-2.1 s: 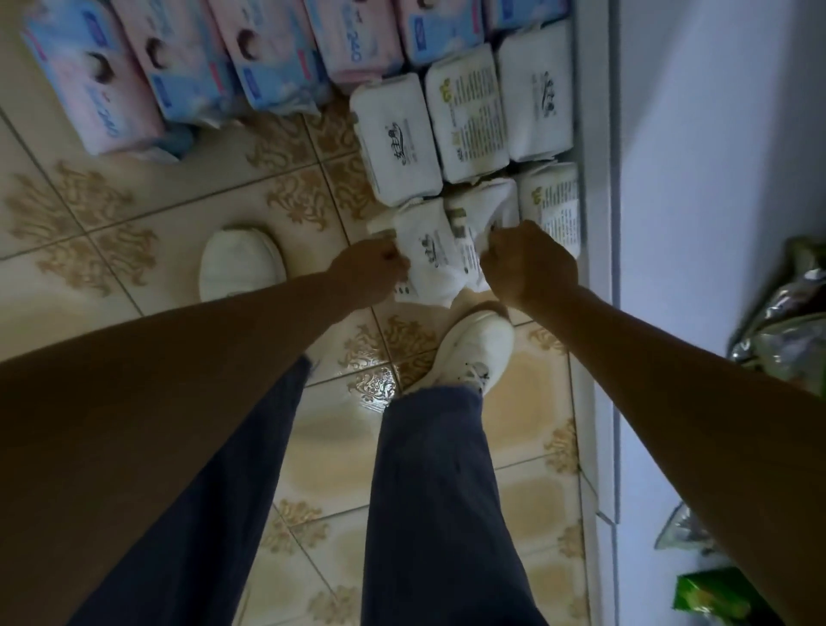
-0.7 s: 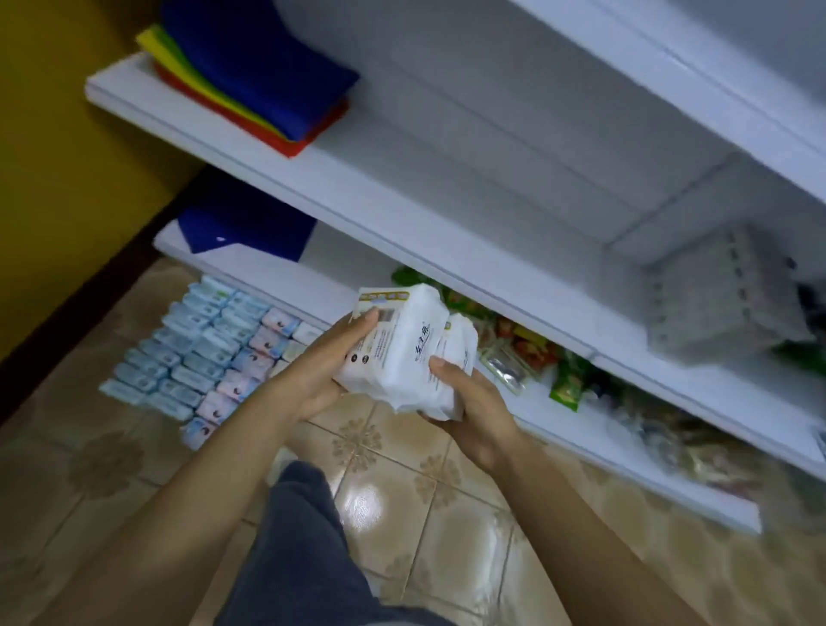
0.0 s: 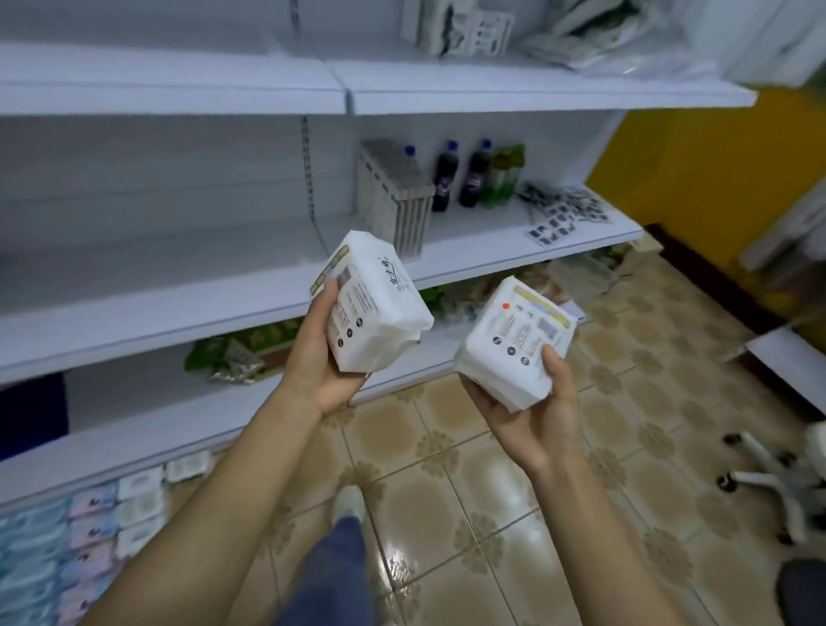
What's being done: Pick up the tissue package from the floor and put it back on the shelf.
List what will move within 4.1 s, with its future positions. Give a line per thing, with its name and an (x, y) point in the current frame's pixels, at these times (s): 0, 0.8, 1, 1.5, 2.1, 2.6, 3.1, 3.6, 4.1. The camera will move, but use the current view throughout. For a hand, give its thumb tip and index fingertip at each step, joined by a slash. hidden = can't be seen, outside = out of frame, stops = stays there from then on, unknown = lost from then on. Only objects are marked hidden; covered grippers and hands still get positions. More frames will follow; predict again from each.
white tissue pack with cat print: (370, 301) (472, 77) (472, 38) (498, 36) (499, 31) (489, 17) (491, 15) (488, 20) (481, 26)
white tissue pack with cat print: (515, 343) (534, 155) (539, 115) (568, 18) (529, 22) (534, 28) (545, 9) (540, 36) (541, 34)
left hand: (345, 277)/(375, 274) (487, 90)/(463, 45) (464, 72)/(467, 12) (498, 69)/(488, 25) (489, 28)/(458, 5) (468, 55)/outside (479, 42)/outside (477, 45)/(439, 6) (468, 48)/(426, 15)
right hand: (534, 341)/(510, 320) (551, 129)/(530, 143) (562, 90)/(539, 101) (583, 15)/(560, 15) (509, 56)/(511, 19) (523, 46)/(535, 15) (546, 7)/(536, 25) (541, 30)/(524, 26) (542, 66)/(523, 36)

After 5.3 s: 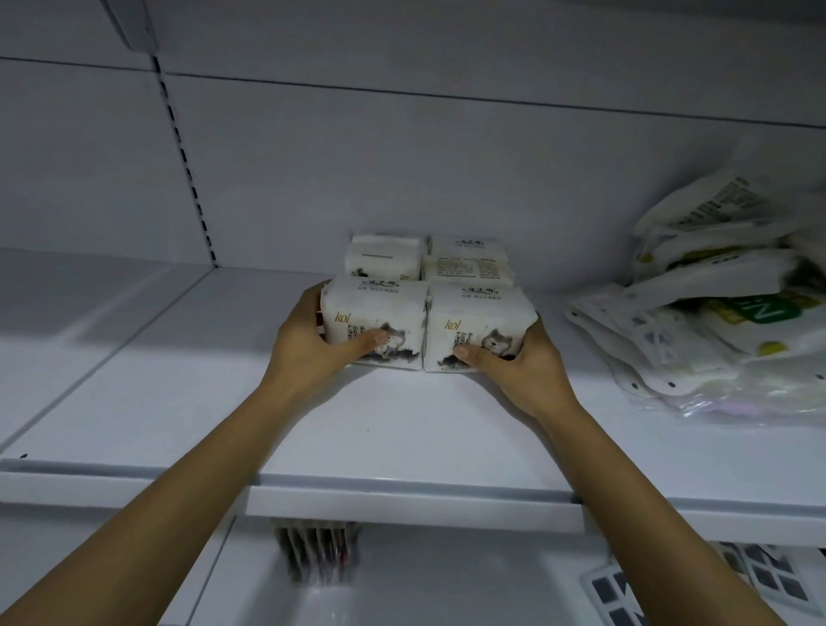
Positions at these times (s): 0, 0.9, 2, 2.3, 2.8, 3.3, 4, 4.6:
white tissue pack with cat print: (376, 321) (353, 322) stops
left hand: (381, 337)/(345, 286) outside outside outside outside outside outside unknown
right hand: (462, 356)/(493, 318) outside outside outside outside outside outside outside

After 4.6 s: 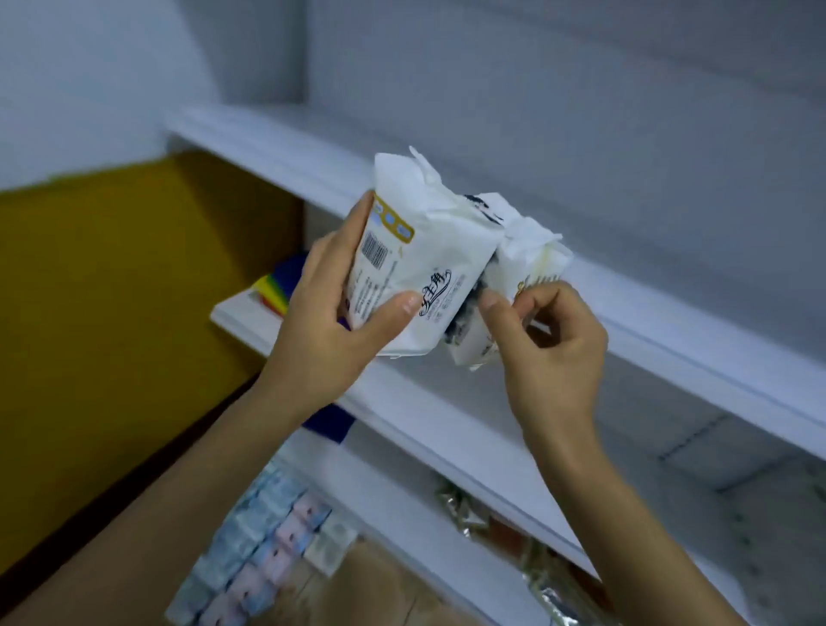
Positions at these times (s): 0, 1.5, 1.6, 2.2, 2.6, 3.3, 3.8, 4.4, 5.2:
white tissue pack with cat print: (416, 258) outside outside outside outside outside outside outside outside
white tissue pack with cat print: (510, 274) outside outside outside outside outside outside outside outside
left hand: (416, 293)/(373, 206) outside outside outside outside outside outside outside outside
right hand: (486, 298)/(512, 329) outside outside outside outside outside outside outside outside

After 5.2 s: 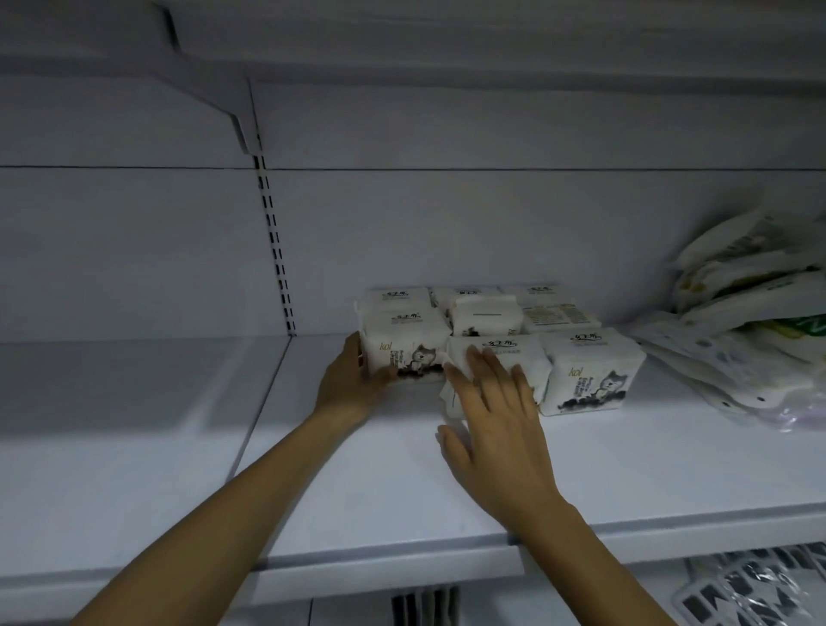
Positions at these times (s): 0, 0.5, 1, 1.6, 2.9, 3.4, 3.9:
left hand: (397, 366)/(371, 336) (368, 392)/(331, 318) outside unknown
right hand: (445, 423)/(454, 364) (417, 424)/(423, 374) outside outside outside outside outside

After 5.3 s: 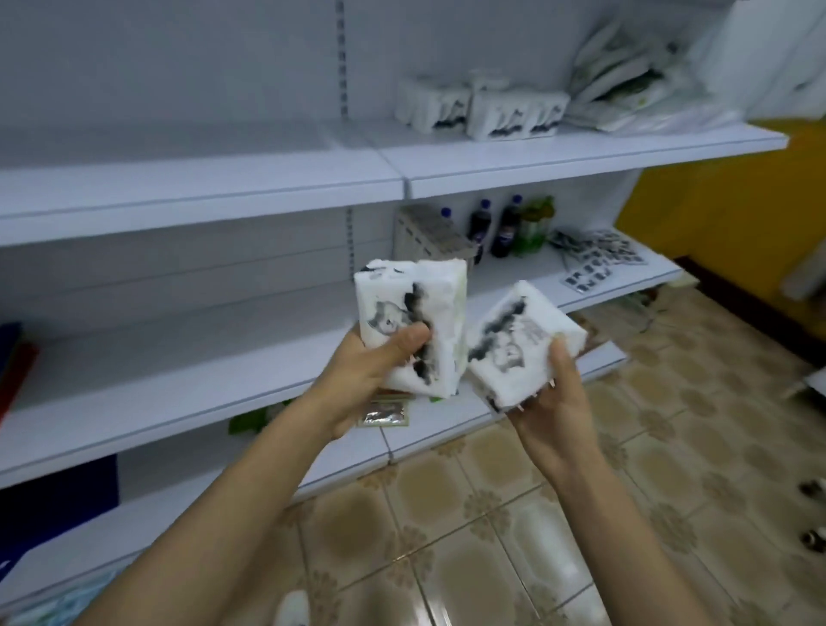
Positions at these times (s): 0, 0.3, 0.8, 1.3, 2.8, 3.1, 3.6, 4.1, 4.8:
white tissue pack with cat print: (412, 325) (494, 264) (523, 159) (451, 123) (456, 108) stops
white tissue pack with cat print: (523, 346) (587, 325) (561, 213) (521, 129) (498, 116) (506, 114) (525, 118) (541, 97) (538, 109)
left hand: (435, 331)/(425, 317) (510, 292)/(462, 218) (516, 178)/(502, 123) (447, 126)/(438, 102) (445, 104)/(439, 106) (460, 99)/(451, 100) (513, 114)/(459, 77) (522, 104)/(504, 84) (490, 98)/(457, 98)
right hand: (560, 342)/(528, 329) (635, 303)/(574, 296) (575, 190)/(552, 189) (535, 111)/(521, 117) (502, 146)/(501, 103) (503, 142)/(506, 103) (516, 118)/(511, 113) (538, 85)/(522, 107) (517, 124)/(533, 100)

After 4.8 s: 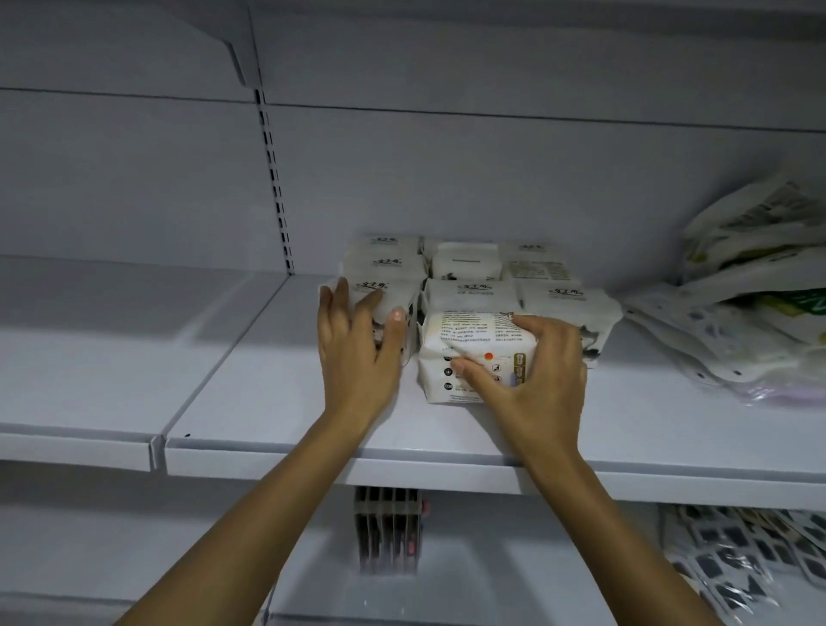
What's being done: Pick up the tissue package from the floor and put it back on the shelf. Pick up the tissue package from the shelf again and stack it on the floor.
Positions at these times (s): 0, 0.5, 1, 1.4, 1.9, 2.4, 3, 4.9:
white tissue pack with cat print: (478, 356) (471, 357) (429, 384) hidden hidden hidden hidden hidden
left hand: (396, 312)/(379, 289) (403, 314)/(380, 287) (124, 420)/(118, 349) outside unknown
right hand: (453, 362)/(512, 318) (449, 365)/(510, 305) (171, 414)/(191, 356) outside outside outside outside unknown

